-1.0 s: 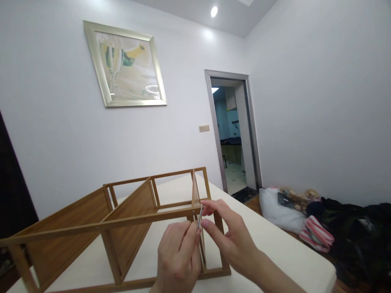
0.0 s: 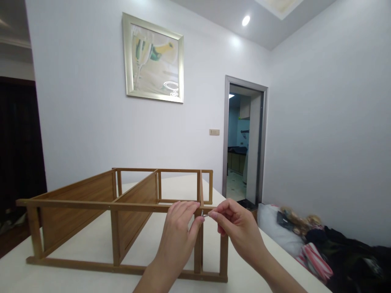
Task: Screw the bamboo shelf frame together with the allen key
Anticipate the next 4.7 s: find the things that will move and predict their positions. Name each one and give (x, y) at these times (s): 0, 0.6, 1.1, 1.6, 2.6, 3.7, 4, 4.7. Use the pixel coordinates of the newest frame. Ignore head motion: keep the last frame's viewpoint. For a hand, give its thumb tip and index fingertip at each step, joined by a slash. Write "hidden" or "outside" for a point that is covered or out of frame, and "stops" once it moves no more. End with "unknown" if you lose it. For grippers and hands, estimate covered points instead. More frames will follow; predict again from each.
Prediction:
left hand: (199, 214)/(202, 205) (198, 212)/(202, 205) (199, 213)/(202, 204) (198, 212)/(202, 204) (199, 214)/(201, 205) (198, 213)/(202, 206) (199, 214)/(202, 205) (198, 248)/(194, 236)
right hand: (210, 210)/(216, 217) (210, 205)/(217, 211) (215, 210)/(220, 215) (215, 214)/(218, 219) (214, 216)/(217, 222) (217, 223)/(211, 221) (216, 221)/(210, 222) (209, 214)/(209, 223)

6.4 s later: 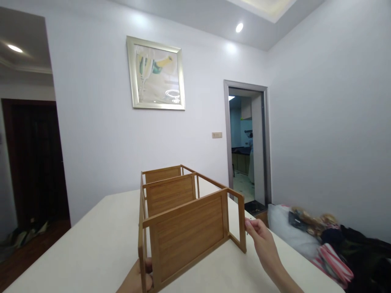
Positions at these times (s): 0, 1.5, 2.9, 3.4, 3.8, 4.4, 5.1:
bamboo shelf frame: (177, 212) (179, 222) (206, 219) (210, 219) (210, 217) (211, 214) (209, 214)
small silver allen key: (250, 221) outside (198, 277) (198, 278) outside outside outside
right hand: (246, 218)/(247, 225) outside (205, 286)/(194, 283) (204, 290)/(194, 281) outside outside outside

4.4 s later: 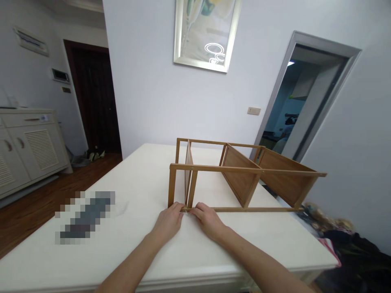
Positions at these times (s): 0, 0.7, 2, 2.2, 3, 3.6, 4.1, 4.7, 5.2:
small silver allen key: (188, 212) (182, 212) (181, 212) (179, 211) (182, 211) (183, 212) (184, 212) (183, 213) (181, 211)
right hand: (195, 213)/(190, 213) (189, 212)/(185, 213) (186, 211)/(182, 212) (185, 211)/(180, 211) (187, 210)/(182, 210) (191, 212)/(187, 217) (193, 214)/(188, 216) (194, 214)/(188, 217) (194, 213)/(185, 213)

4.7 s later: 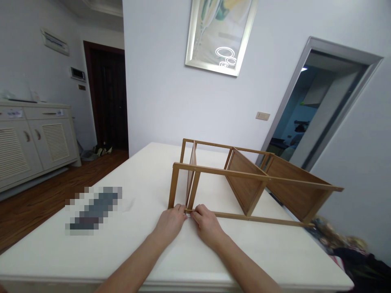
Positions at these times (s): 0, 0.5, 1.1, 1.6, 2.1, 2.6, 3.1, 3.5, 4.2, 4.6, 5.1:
small silver allen key: (188, 215) (186, 213) (185, 214) (185, 214) (185, 214) (186, 213) (186, 211) (189, 209) (187, 214) (184, 217) (199, 178)
left hand: (185, 214)/(185, 210) (184, 215)/(185, 209) (184, 215)/(185, 210) (183, 214)/(185, 210) (183, 214)/(185, 210) (184, 214)/(185, 211) (184, 213)/(185, 211) (184, 213)/(185, 212) (184, 214)/(184, 213) (178, 213)/(183, 215) (177, 199)/(184, 198)
right hand: (199, 217)/(193, 220) (199, 217)/(190, 215) (193, 215)/(189, 216) (192, 215)/(188, 217) (192, 215)/(187, 217) (191, 212)/(184, 209) (192, 210)/(185, 210) (191, 212)/(187, 214) (191, 214)/(189, 217) (192, 214)/(187, 218) (206, 178)/(199, 179)

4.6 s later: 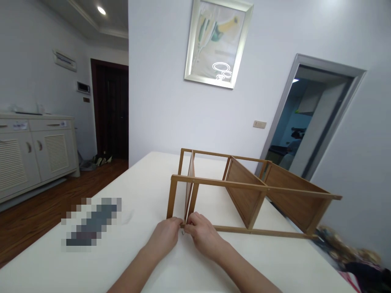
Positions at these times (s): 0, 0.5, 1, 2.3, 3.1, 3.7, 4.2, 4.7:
small silver allen key: (183, 230) (198, 189) (188, 185) stops
left hand: (177, 225)/(183, 228) (177, 210)/(184, 210) (185, 185)/(188, 176) (185, 182)/(188, 177) (183, 183)/(188, 176) stops
right hand: (192, 226)/(187, 231) (205, 189)/(198, 190) (196, 183)/(191, 185) (196, 185)/(194, 188) (192, 188)/(189, 191) stops

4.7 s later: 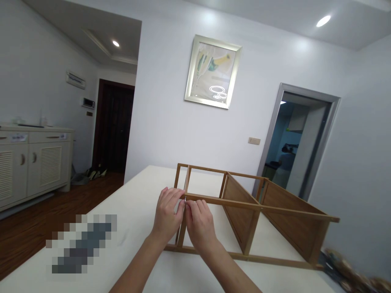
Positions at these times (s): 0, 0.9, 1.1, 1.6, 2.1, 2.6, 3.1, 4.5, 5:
bamboo shelf frame: (240, 214) (235, 212) (231, 211) (227, 214) (228, 212) (226, 212) stops
small silver allen key: (185, 202) (187, 207) (213, 212) (245, 208) (243, 207) (237, 207) (234, 206) (234, 204) (235, 208)
left hand: (180, 199)/(186, 192) (174, 194)/(180, 190) (169, 191)/(173, 187) (181, 194)/(186, 182) (237, 206)/(235, 202) (234, 208)/(232, 202) (232, 207)/(230, 203) (229, 205)/(230, 203) (229, 205)/(229, 202)
right hand: (189, 204)/(185, 207) (196, 213)/(190, 214) (221, 216)/(215, 216) (257, 216)/(247, 210) (252, 210)/(243, 207) (245, 208)/(238, 209) (242, 208)/(236, 211) (241, 202)/(237, 207) (242, 210)/(239, 214)

